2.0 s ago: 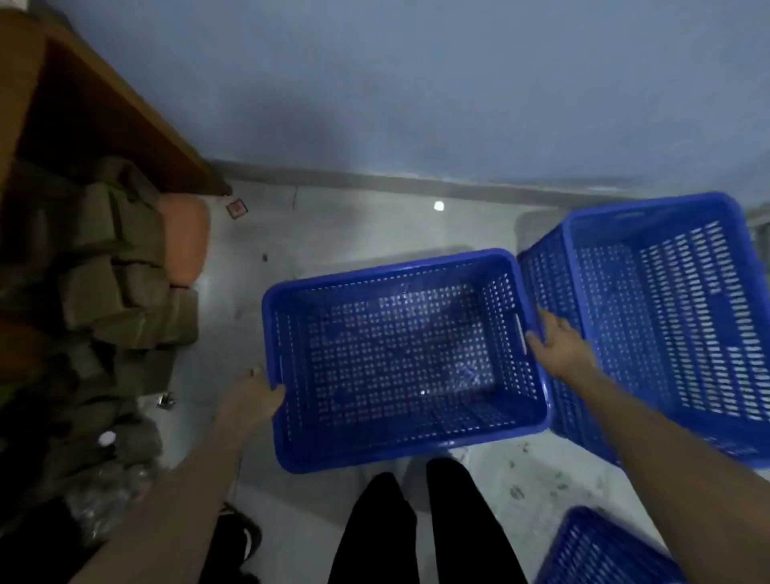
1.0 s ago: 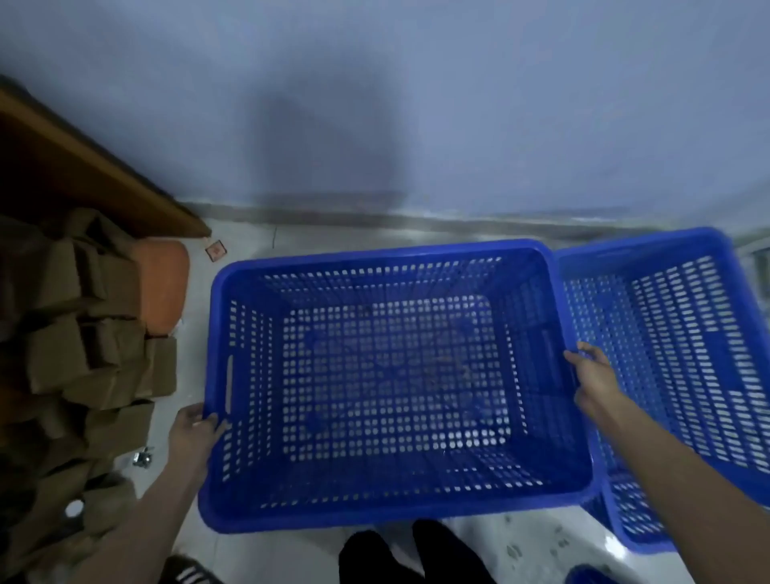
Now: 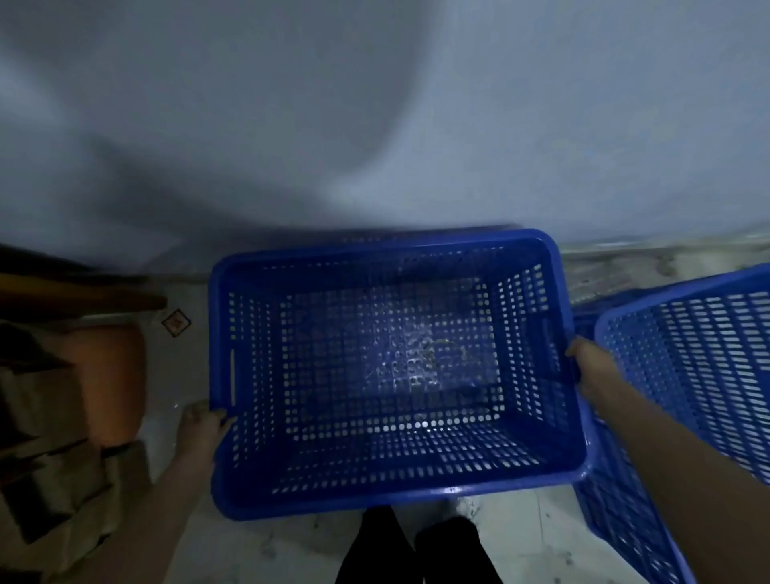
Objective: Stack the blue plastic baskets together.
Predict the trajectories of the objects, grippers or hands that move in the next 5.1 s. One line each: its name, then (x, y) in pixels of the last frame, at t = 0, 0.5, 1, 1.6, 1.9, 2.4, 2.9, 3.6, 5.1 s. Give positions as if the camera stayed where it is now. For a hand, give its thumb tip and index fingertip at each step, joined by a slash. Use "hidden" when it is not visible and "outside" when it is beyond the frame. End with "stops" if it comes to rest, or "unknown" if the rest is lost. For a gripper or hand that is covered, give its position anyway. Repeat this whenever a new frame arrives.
blue perforated plastic basket: (397, 367) (393, 351) (388, 334) (388, 334) (388, 334) (388, 334) (388, 334) (388, 334) hidden
blue perforated plastic basket: (692, 385) (692, 385) (692, 385) (692, 385) (692, 385) (689, 427) (705, 437) outside (439, 398)
left hand: (225, 417)/(232, 404) (253, 389)/(255, 377) (352, 331)/(350, 330) (719, 434)/(705, 439) (750, 474)/(752, 485) (634, 448)/(593, 433) (626, 445)/(630, 445) outside outside
right hand: (566, 357)/(559, 354) (548, 336)/(544, 333) (616, 355)/(620, 347) outside outside outside outside outside (605, 156)/(592, 128)

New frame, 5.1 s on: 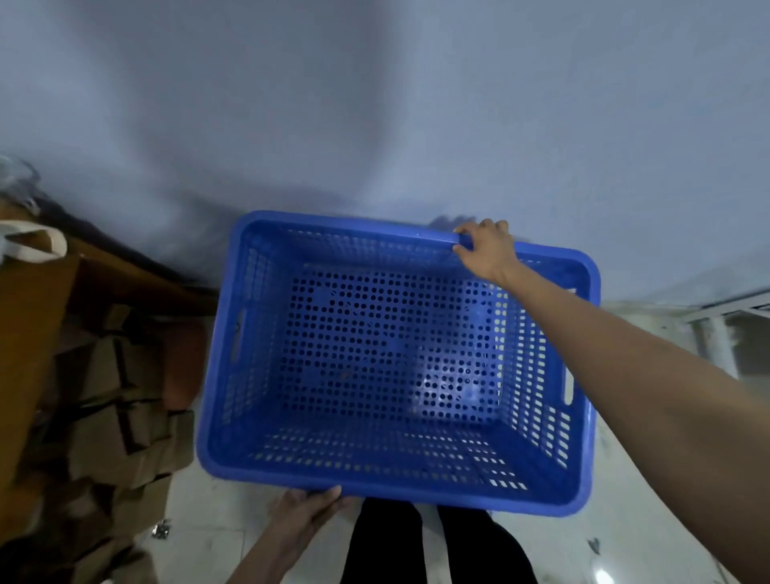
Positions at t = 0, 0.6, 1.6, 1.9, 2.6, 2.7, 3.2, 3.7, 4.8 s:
blue perforated plastic basket: (397, 359) (385, 335) (387, 335) (388, 335) (386, 335) (387, 335) (390, 341) (394, 343) (388, 354)
left hand: (339, 494)/(332, 464) (327, 449)/(328, 431) (226, 380)/(215, 385) (229, 378)/(220, 382) (232, 388)/(222, 379) (229, 405)/(210, 396) (223, 416)/(211, 410) (230, 430)/(219, 423) (232, 435)/(230, 436)
right hand: (455, 244)/(458, 233) (432, 247)/(442, 229) (543, 375)/(554, 382) (540, 372)/(553, 380) (539, 381)/(552, 382) (541, 401)/(556, 403) (544, 427)/(556, 427) (538, 423)/(542, 423) (548, 429)/(553, 426)

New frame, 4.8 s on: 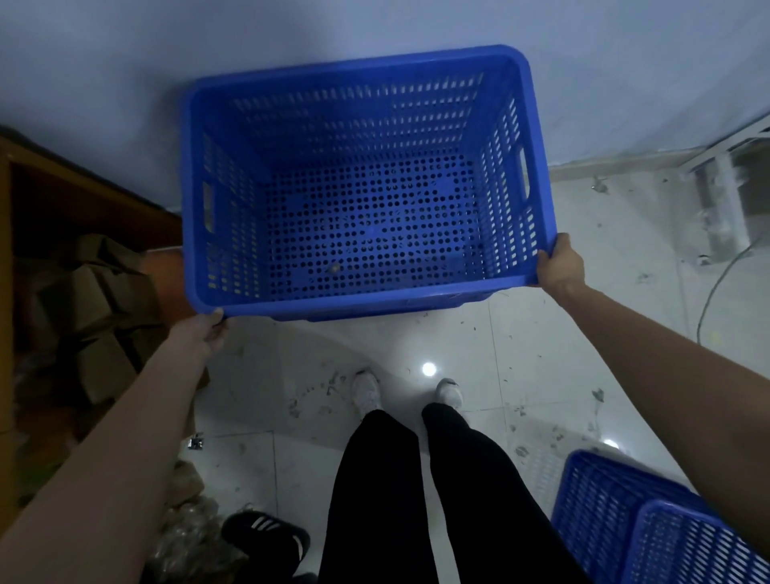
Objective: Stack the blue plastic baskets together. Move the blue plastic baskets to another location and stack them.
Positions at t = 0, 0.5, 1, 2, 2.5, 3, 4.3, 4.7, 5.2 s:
blue perforated plastic basket: (367, 199) (368, 190) (363, 187) (361, 194) (366, 181) (368, 172) (353, 198) stops
left hand: (220, 310)/(218, 309) (223, 304)/(187, 285) (331, 266)/(322, 260) (270, 281)/(274, 285) (226, 121)/(204, 83) (235, 149)/(198, 113) (300, 229)/(291, 214) (505, 288)/(490, 283) outside
right hand: (546, 253)/(552, 253) (540, 265)/(554, 247) (356, 276)/(367, 276) (489, 270)/(496, 281) (489, 80)/(510, 34) (492, 118)/(516, 71) (592, 317)/(617, 290) outside outside

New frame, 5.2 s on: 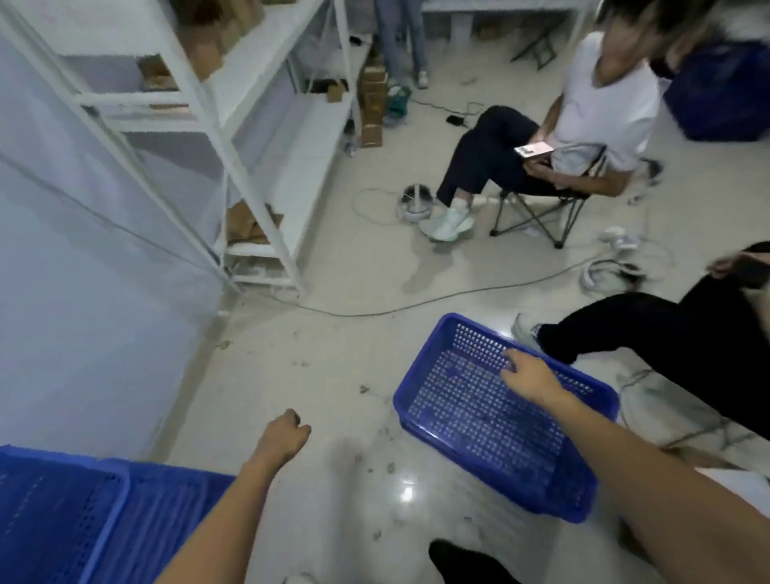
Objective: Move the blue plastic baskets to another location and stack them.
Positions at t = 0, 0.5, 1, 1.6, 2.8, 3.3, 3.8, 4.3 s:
blue perforated plastic basket: (503, 415) (503, 415) (485, 435) (488, 451) (414, 364) (306, 332) (136, 394) (66, 498)
left hand: (306, 429)/(298, 430) (493, 409)/(487, 407) (469, 424)/(466, 423) (456, 443)/(456, 446) (342, 447)/(332, 457) outside/(45, 579) outside outside
right hand: (501, 370)/(503, 358) (626, 390)/(627, 383) (567, 367)/(571, 358) (550, 361)/(552, 355) (451, 229)/(437, 214) (177, 194)/(169, 186) outside outside

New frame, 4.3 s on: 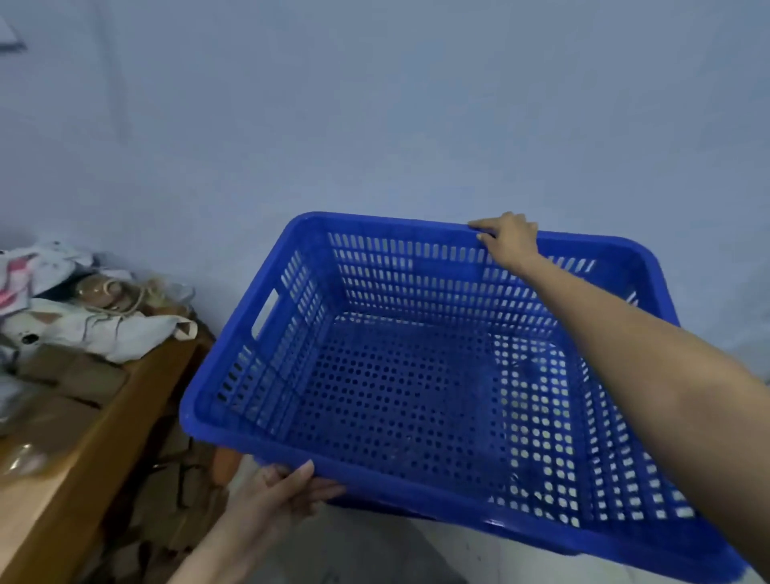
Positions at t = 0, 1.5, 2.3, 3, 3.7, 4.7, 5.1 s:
blue perforated plastic basket: (445, 385) (375, 351) (369, 352) (369, 345) (369, 349) (365, 346) (370, 341)
left hand: (321, 473)/(335, 467) (211, 385)/(211, 401) (209, 378)/(196, 385) (210, 380)/(199, 382) (216, 372)/(202, 379) (337, 406)/(316, 420) (239, 429)/(245, 411)
right hand: (481, 232)/(471, 226) (504, 314)/(516, 288) (528, 366)/(539, 379) (528, 373)/(547, 382) (528, 372)/(545, 381) (353, 397)/(379, 422) (478, 448)/(491, 434)

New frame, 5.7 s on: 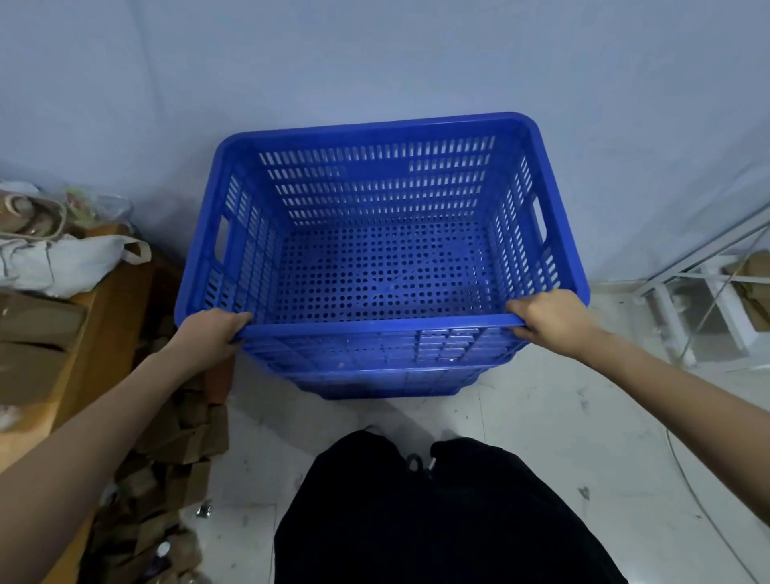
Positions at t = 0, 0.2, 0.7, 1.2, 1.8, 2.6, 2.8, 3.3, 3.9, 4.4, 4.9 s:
left hand: (246, 341)/(248, 331) (243, 342)/(245, 332) (363, 301)/(341, 328) (348, 306)/(329, 329) (251, 311)/(240, 328) (235, 174)/(215, 179) (235, 175)/(217, 178) (240, 172)/(215, 169) (249, 201)/(213, 164) (226, 283)/(196, 244) (224, 281)/(194, 240)
right hand: (517, 325)/(522, 318) (512, 325)/(523, 317) (373, 307)/(405, 324) (395, 298)/(425, 322) (509, 292)/(526, 309) (523, 139)/(538, 144) (523, 143)/(535, 143) (512, 148)/(535, 134) (507, 172)/(536, 120) (537, 259)/(558, 203) (526, 257)/(559, 220)

